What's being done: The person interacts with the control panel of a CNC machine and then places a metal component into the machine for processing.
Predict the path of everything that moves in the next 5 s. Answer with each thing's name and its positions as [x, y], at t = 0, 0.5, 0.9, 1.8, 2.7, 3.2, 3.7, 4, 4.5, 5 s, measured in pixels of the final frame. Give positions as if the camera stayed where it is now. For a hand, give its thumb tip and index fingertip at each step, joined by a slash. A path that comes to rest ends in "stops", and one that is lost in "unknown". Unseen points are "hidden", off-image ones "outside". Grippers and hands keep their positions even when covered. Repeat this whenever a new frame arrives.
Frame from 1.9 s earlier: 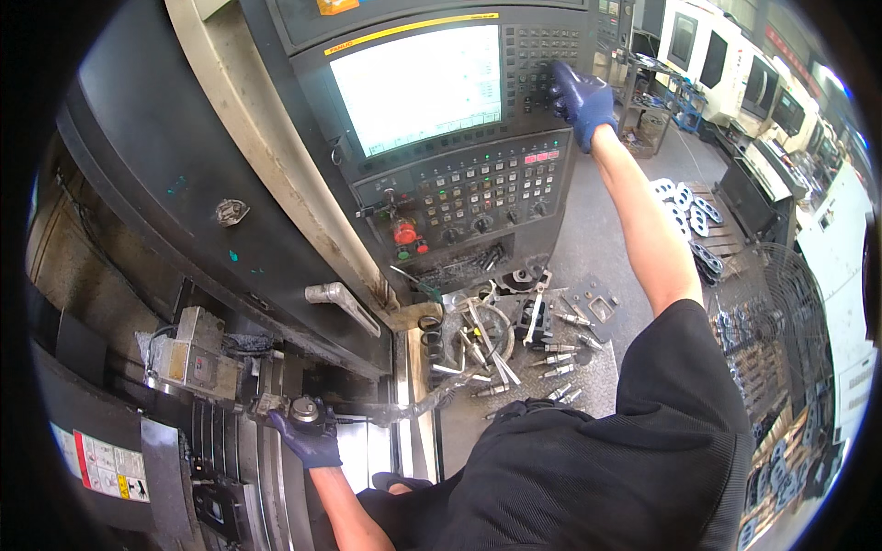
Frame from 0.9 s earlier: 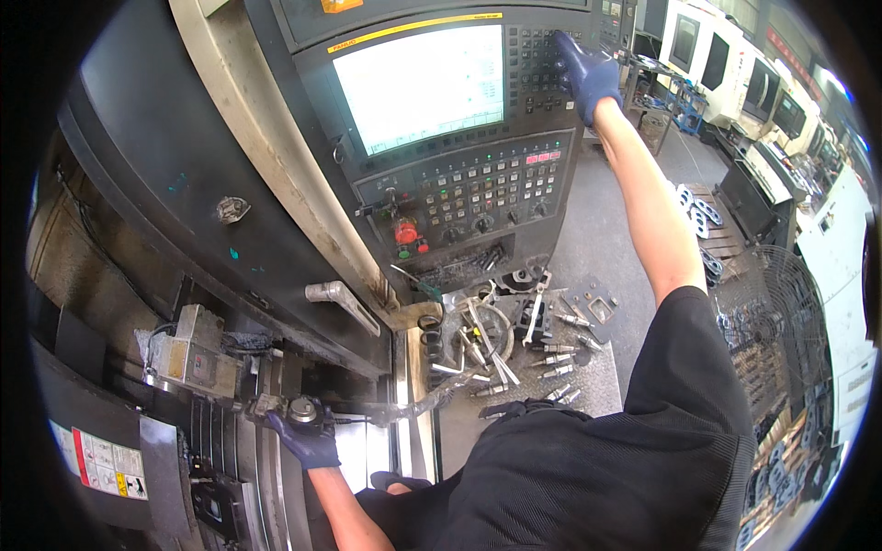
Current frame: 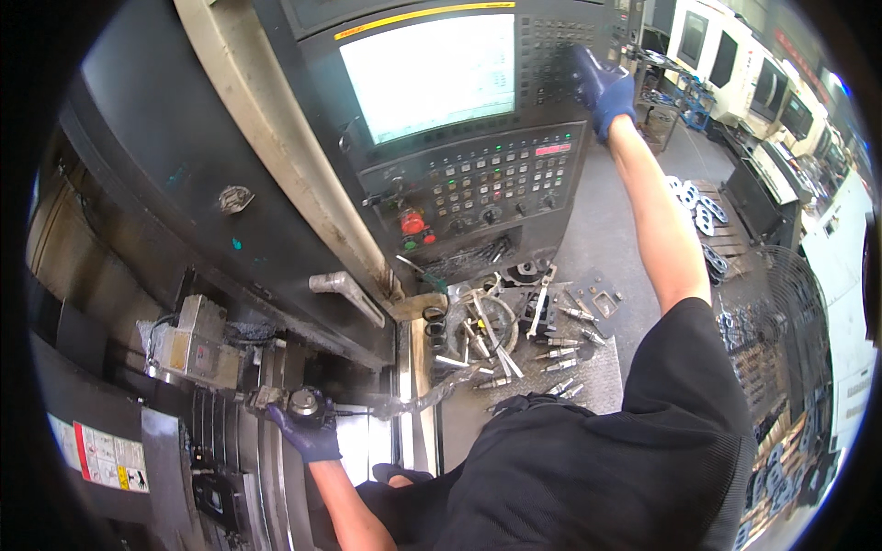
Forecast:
right hand: [577, 49]/[573, 67] [539, 106]/[542, 124] [481, 163]/[481, 182] [432, 143]/[428, 175] [441, 139]/[445, 157] [440, 166]/[440, 195] [460, 235]/[467, 236] [456, 226]/[470, 229] [466, 206]/[472, 220] [482, 175]/[478, 176]

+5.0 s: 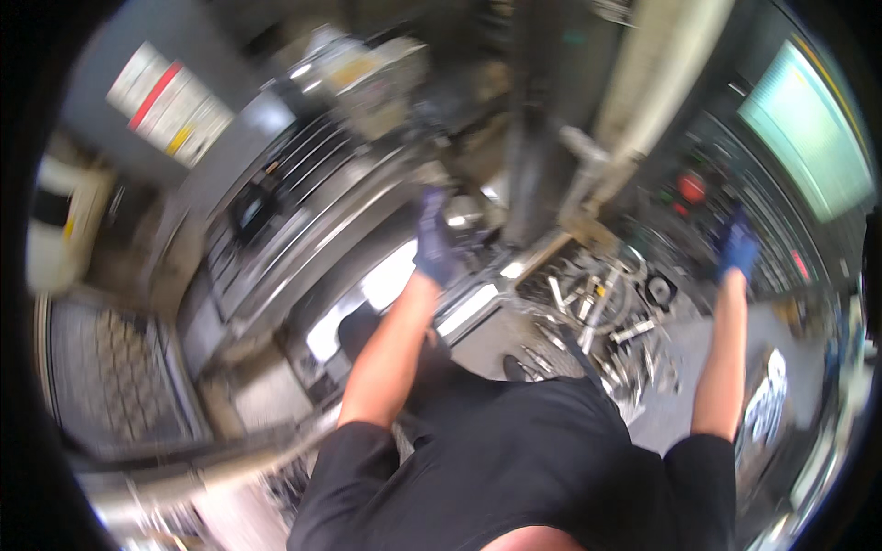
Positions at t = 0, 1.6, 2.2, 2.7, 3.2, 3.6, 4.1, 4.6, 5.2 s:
right hand: [740, 209]/[732, 204] [739, 197]/[725, 211] [738, 197]/[723, 212] [739, 198]/[724, 212] [740, 198]/[724, 213] [668, 246]/[655, 263] [576, 306]/[568, 311] [561, 322]/[552, 321] [557, 323]/[550, 321]

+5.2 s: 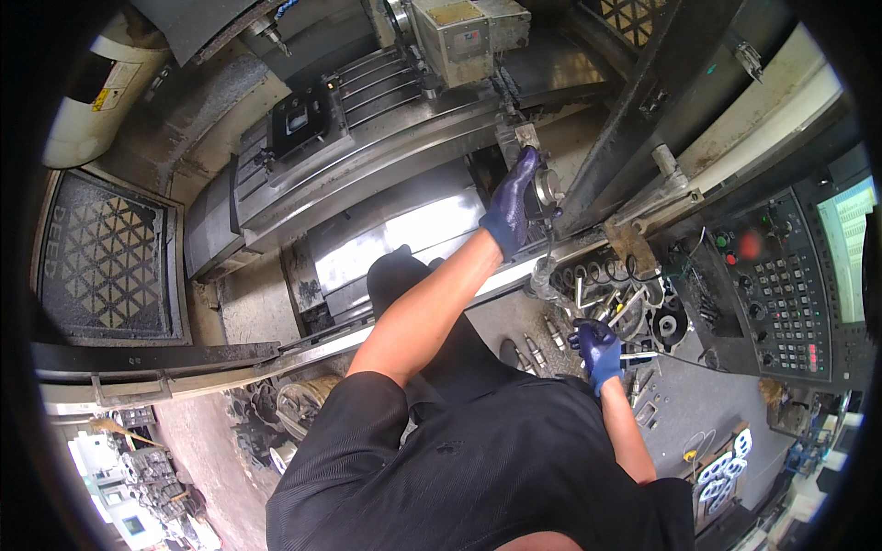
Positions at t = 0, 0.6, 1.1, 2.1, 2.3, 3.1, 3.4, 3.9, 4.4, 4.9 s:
left hand: [530, 155]/[544, 155] [526, 151]/[545, 157] [527, 151]/[543, 157] [507, 142]/[534, 157] stops
right hand: [584, 325]/[578, 321] [581, 327]/[575, 322] [580, 327]/[575, 324] [569, 323]/[565, 322] [566, 324]/[563, 321] [565, 325]/[562, 322] [576, 319]/[571, 318] [734, 320]/[730, 312] [840, 369]/[832, 361] [841, 369]/[832, 361]

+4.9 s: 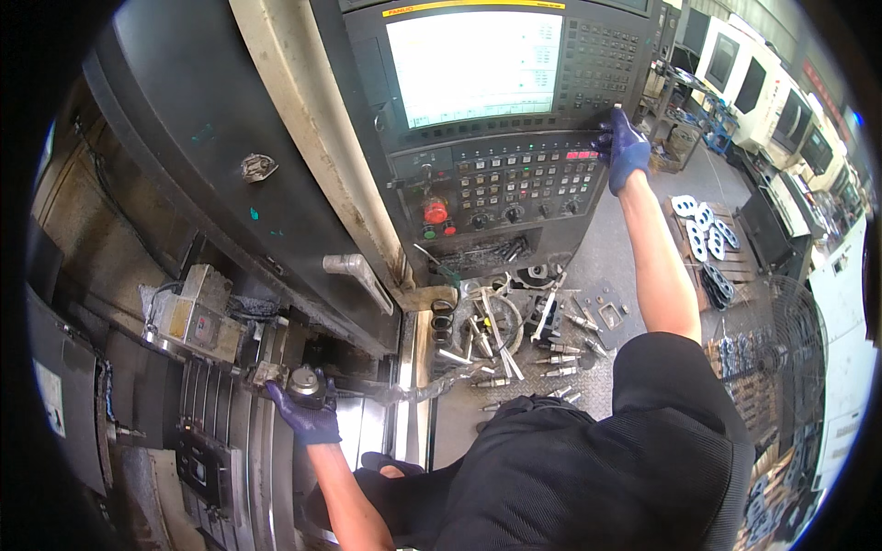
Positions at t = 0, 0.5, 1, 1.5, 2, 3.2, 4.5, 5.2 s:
right hand: [616, 106]/[605, 117] [610, 85]/[604, 100] [594, 76]/[589, 93] [601, 76]/[597, 90] [600, 76]/[595, 87] [512, 211]/[500, 235] [558, 163]/[547, 165] [611, 112]/[601, 120]

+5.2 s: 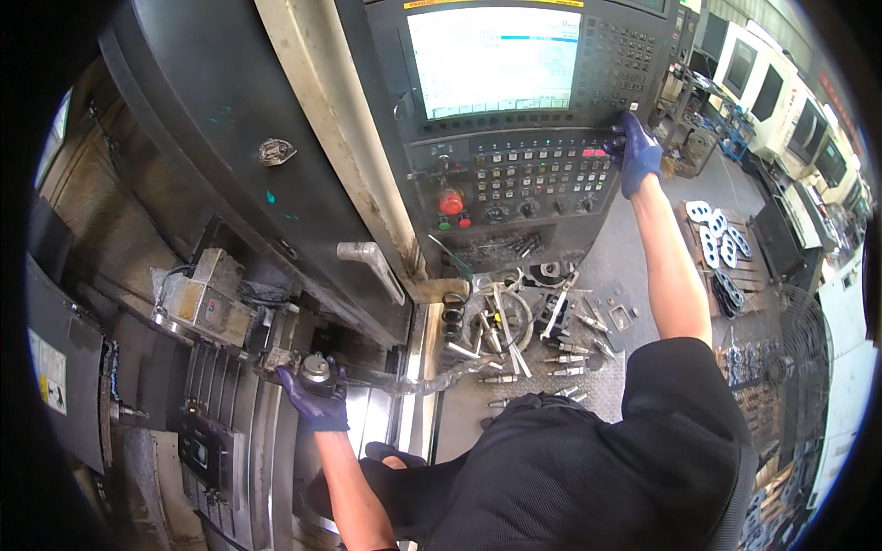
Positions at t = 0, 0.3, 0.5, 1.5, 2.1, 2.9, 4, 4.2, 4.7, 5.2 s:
right hand: [627, 112]/[617, 120] [625, 112]/[614, 123] [624, 110]/[614, 118] [613, 73]/[608, 86] [614, 74]/[609, 85] [602, 120]/[594, 123] stops

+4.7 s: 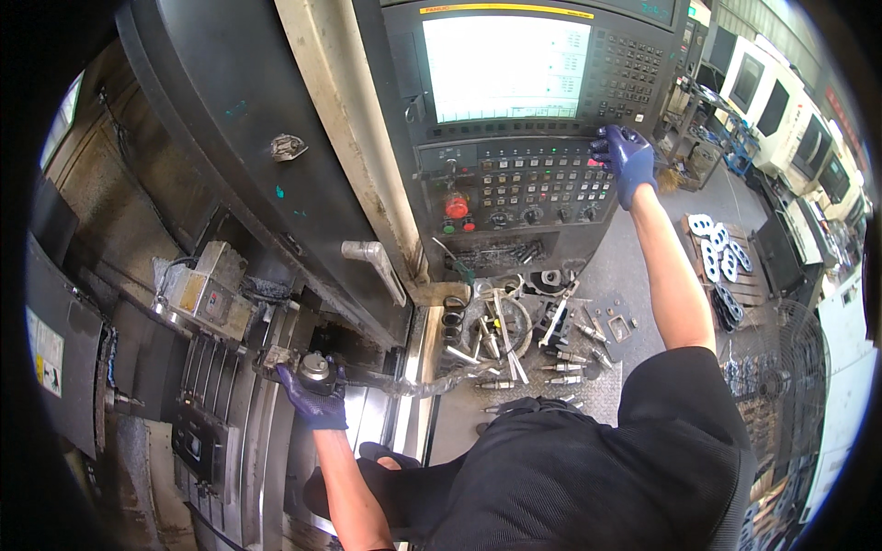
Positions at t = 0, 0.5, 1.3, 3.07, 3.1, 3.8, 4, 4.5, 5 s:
left hand: [278, 365]/[301, 351] [278, 365]/[302, 351] [278, 365]/[303, 352] [293, 352]/[308, 338] [292, 353]/[309, 338] [289, 357]/[303, 342] [290, 355]/[304, 339] [286, 357]/[304, 342] [276, 361]/[299, 351]
right hand: [608, 128]/[601, 129] [609, 127]/[601, 130] [609, 127]/[602, 130] [628, 119]/[620, 118] [628, 119]/[620, 117] [625, 120]/[617, 120] [626, 120]/[618, 120] [627, 126]/[615, 128] [614, 120]/[607, 125]

